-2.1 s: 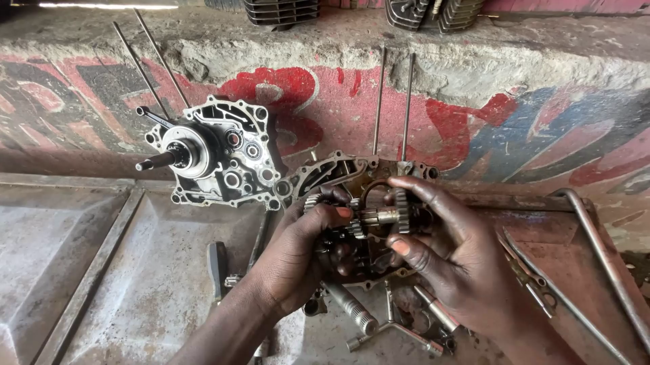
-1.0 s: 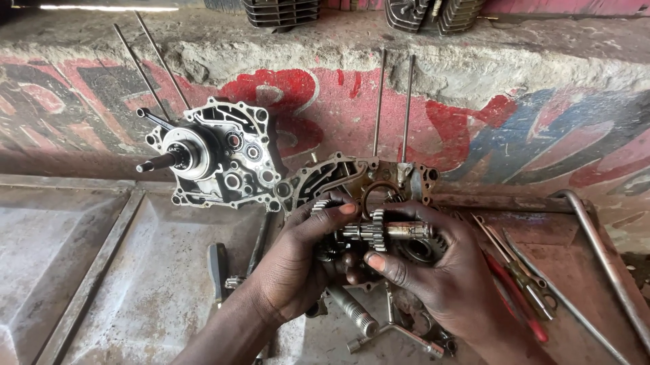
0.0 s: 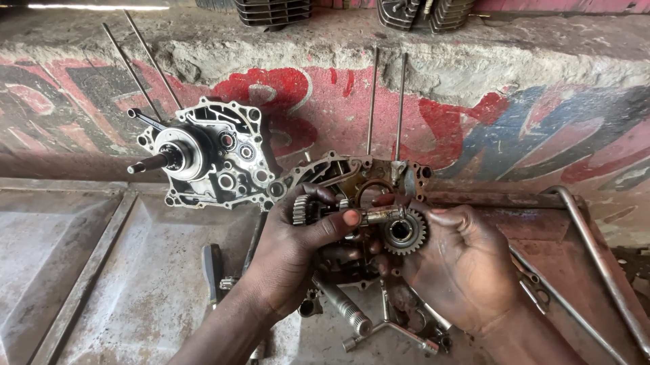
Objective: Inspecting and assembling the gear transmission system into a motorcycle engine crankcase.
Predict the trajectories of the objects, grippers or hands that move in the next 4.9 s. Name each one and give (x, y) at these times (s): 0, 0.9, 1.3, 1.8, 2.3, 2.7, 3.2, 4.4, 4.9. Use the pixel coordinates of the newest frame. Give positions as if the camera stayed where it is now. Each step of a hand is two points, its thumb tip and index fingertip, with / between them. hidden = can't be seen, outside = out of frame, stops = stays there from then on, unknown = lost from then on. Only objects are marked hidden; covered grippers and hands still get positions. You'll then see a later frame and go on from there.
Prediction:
short transmission shaft with large gears: (343, 213) (332, 209) (332, 208) (334, 213) (348, 223) (359, 228) (352, 233) (344, 227) (354, 235)
single steel gear wheel: (403, 231) (374, 230) (375, 230) (402, 213) (406, 224) (414, 226) (382, 232) (360, 220) (376, 234)
left hand: (355, 214)/(329, 205) (333, 203)/(324, 206) (331, 201)/(323, 203) (334, 202)/(321, 206) (350, 209)/(329, 210) (366, 222)/(343, 219) (344, 210)/(336, 221) (365, 237)/(340, 215) (388, 258)/(350, 222)
right hand: (435, 211)/(377, 196) (375, 245)/(372, 228) (388, 235)/(388, 215) (409, 219)/(400, 190) (418, 198)/(376, 195) (431, 198)/(378, 202) (388, 231)/(370, 206) (363, 273)/(365, 207) (465, 185)/(394, 183)

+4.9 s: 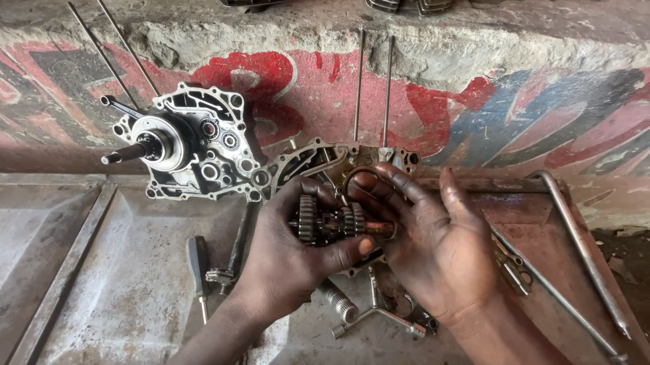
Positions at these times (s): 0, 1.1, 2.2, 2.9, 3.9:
short transmission shaft with large gears: (336, 222) (326, 210) (328, 224) (335, 217) (353, 194)
single steel gear wheel: (359, 220) (339, 201) (347, 225) (354, 222) (367, 204)
left hand: (371, 244)/(332, 209) (345, 213)/(314, 202) (272, 178)/(314, 185) (272, 176)/(309, 196) (346, 241)/(342, 165)
right hand: (448, 169)/(378, 168) (358, 225)/(352, 198) (357, 229)/(356, 205) (358, 235)/(345, 193) (370, 226)/(376, 184)

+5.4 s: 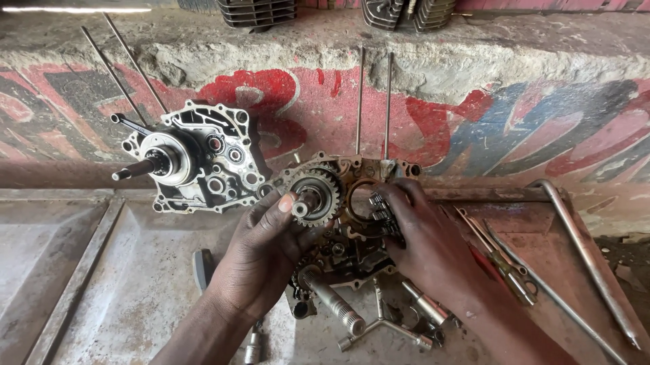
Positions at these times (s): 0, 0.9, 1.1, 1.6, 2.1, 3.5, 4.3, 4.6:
short transmission shaft with large gears: (313, 198) (329, 214) (340, 225) (341, 233) (343, 238) (342, 238) (349, 243) (351, 245)
single steel gear wheel: hidden (331, 226) (341, 244) (345, 254) (347, 260) (347, 259) (354, 261) (356, 263)
long splined shaft with small gears: (383, 213) (396, 244) (398, 246) (392, 251) (391, 252) (387, 248) (397, 258) (395, 260)
left hand: (290, 203)/(309, 186) (317, 239)/(337, 179) (328, 264)/(327, 182) (335, 275)/(328, 185) (336, 279)/(330, 192) (339, 280)/(325, 189) (349, 279)/(333, 195) (353, 282)/(339, 201)
right hand: (389, 248)/(376, 185) (403, 254)/(391, 184) (407, 248)/(388, 184) (396, 260)/(385, 185) (388, 264)/(390, 187) (383, 258)/(389, 187) (401, 212)/(387, 196) (392, 214)/(387, 200)

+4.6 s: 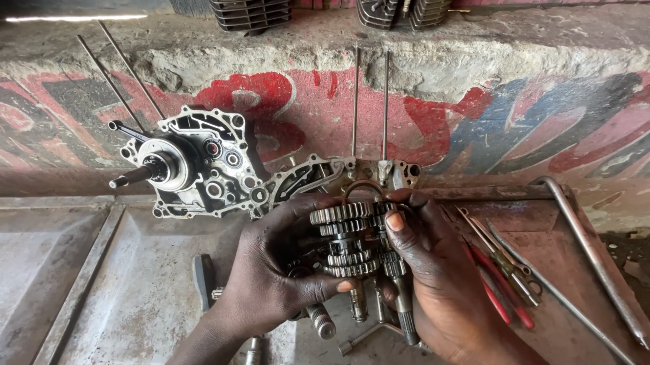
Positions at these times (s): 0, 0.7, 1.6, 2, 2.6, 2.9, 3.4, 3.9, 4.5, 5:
short transmission shaft with large gears: (348, 249) (346, 244) (347, 250) (344, 248) (336, 248) (333, 248) (334, 246) (332, 245) (330, 246) (326, 245)
single steel gear wheel: (353, 268) (350, 262) (353, 266) (348, 266) (341, 267) (338, 268) (338, 265) (336, 263) (334, 265) (330, 262)
long splined shaft with small gears: (394, 264) (394, 256) (396, 265) (387, 263) (378, 261) (376, 260) (377, 258) (371, 255) (367, 258) (364, 256)
left hand: (350, 287)/(336, 205) (348, 280)/(333, 203) (354, 285)/(339, 212) (351, 284)/(334, 210) (348, 285)/(327, 207) (349, 284)/(327, 208) (347, 279)/(324, 203) stops
right hand: (390, 217)/(385, 202) (405, 241)/(375, 187) (383, 232)/(390, 203) (401, 234)/(382, 202) (387, 247)/(373, 199) (385, 246)/(373, 198) (383, 252)/(373, 190) (375, 255)/(372, 186) (381, 255)/(364, 188) (376, 250)/(368, 188)

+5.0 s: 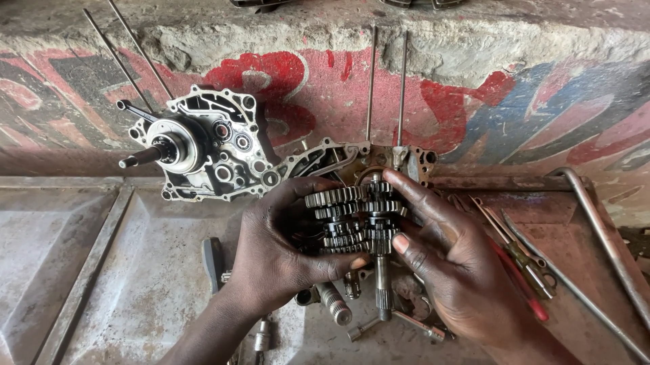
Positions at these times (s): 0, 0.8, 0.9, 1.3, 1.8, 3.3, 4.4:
single steel gear wheel: (345, 248) (342, 252) (343, 255) (342, 257) (337, 255) stops
right hand: (394, 237)/(386, 173) (383, 246)/(378, 178) (380, 250)/(378, 181) (376, 258)/(388, 196) (368, 263)/(392, 198) (369, 259)/(381, 192) (368, 262)/(396, 201)

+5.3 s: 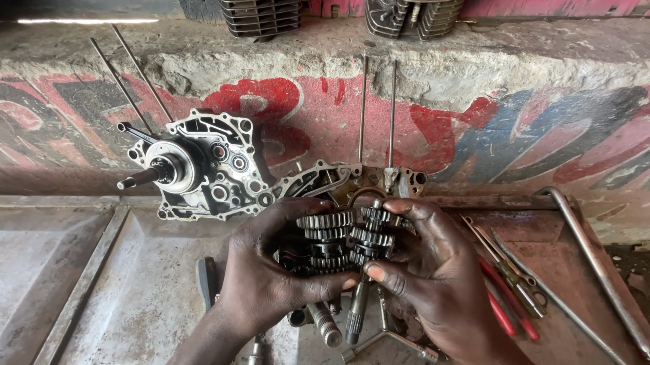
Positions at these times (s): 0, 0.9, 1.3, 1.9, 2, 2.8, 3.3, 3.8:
short transmission shaft with large gears: (327, 250) (321, 241) (297, 232) (317, 245) (322, 250) (324, 237) (337, 231) (338, 235)
single steel gear wheel: (329, 270) (324, 253) (289, 239) (310, 245) (317, 251) (319, 232) (337, 217) (339, 222)
long splined shaft with small gears: (366, 262) (369, 270) (365, 274) (376, 259) (374, 262) (375, 256) (377, 250) (379, 255)
left hand: (352, 282)/(326, 210) (320, 234)/(325, 209) (276, 194)/(311, 187) (305, 195)/(343, 190) (313, 201)/(343, 205) (307, 187)/(335, 209) (323, 203)/(357, 208) (328, 206)/(347, 222)
right hand: (370, 268)/(386, 211) (386, 264)/(383, 204) (378, 285)/(377, 208) (389, 257)/(392, 192) (385, 256)/(387, 191) (387, 255)/(394, 188) (380, 260)/(385, 192) (373, 266)/(374, 201)

